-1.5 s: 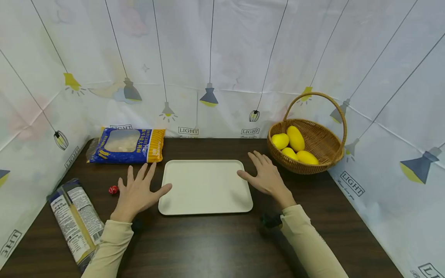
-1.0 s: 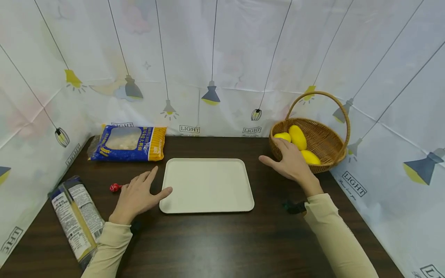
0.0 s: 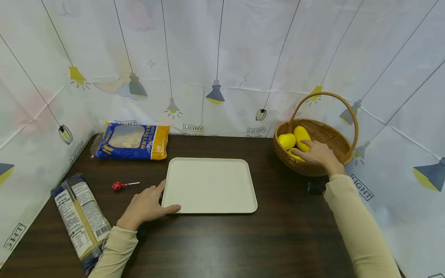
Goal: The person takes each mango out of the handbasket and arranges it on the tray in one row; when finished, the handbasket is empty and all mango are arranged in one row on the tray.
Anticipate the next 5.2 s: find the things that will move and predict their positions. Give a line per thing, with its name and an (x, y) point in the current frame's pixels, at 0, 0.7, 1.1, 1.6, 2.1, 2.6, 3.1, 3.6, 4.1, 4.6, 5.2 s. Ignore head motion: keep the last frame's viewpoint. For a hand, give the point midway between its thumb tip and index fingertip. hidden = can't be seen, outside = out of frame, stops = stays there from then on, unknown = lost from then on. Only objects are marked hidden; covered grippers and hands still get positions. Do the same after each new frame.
yellow mango: (296, 154) (295, 153) (295, 153) (295, 154) (298, 153) (301, 148) (293, 143) (268, 145) (231, 159) (199, 171) (187, 169)
right hand: (302, 145) (301, 151) (299, 153) (297, 152) (302, 150) (305, 145) (296, 140) (273, 142) (236, 156) (205, 168) (192, 167)

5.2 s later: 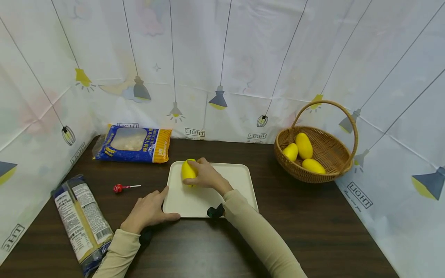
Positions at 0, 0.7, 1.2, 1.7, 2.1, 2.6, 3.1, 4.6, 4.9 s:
yellow mango: (189, 172) (178, 171) stops
right hand: (194, 170) (181, 169) (183, 169) (211, 155) (247, 144) (282, 138) (300, 138) (306, 141) (307, 140)

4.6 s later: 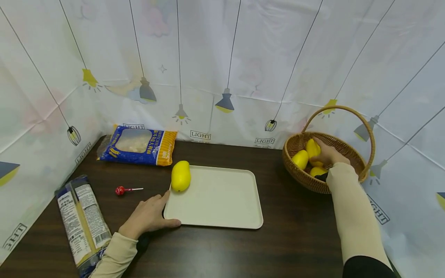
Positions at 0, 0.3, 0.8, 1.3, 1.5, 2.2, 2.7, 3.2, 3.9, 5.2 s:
yellow mango: (314, 151) (314, 151) (321, 146) (319, 139) (316, 138) (266, 150) (229, 169) (211, 177) (202, 177) (201, 177)
right hand: (317, 147) (318, 147) (324, 140) (324, 134) (322, 133) (278, 144) (240, 164) (222, 169) (214, 168) (215, 169)

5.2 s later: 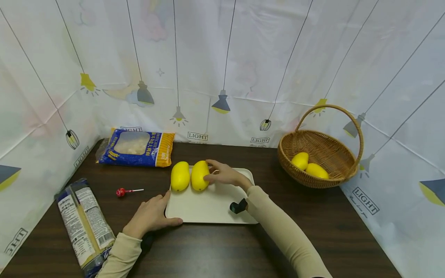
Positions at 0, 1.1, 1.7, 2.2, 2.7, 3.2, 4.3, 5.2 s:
yellow mango: (300, 161) (300, 161) (300, 161) (300, 161) (300, 161) (301, 160) (304, 154) (300, 143)
right hand: (213, 168) (262, 151) (297, 143) (304, 136) (302, 138) (303, 148) (301, 151) (299, 142)

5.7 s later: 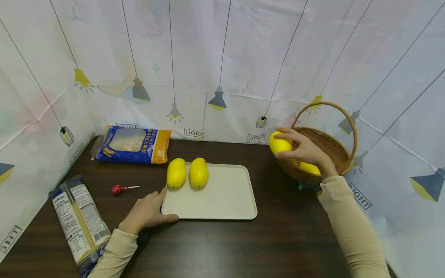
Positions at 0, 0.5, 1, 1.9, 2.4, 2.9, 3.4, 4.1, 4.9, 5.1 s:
yellow mango: (281, 144) (256, 154) (230, 165) (218, 174) stops
right hand: (281, 146) (259, 156) (233, 167) (220, 174) (216, 175) (217, 175) (228, 169) (260, 156) (298, 153) (302, 153)

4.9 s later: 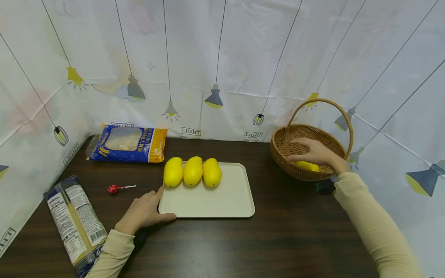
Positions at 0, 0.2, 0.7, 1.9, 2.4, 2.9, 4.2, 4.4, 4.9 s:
yellow mango: (308, 165) (308, 165) (308, 165) (301, 161) (303, 155) (303, 146) (245, 162) (237, 168) (230, 172)
right hand: (295, 150) (299, 150) (301, 153) (301, 161) (302, 154) (302, 145) (247, 165) (239, 171) (233, 172)

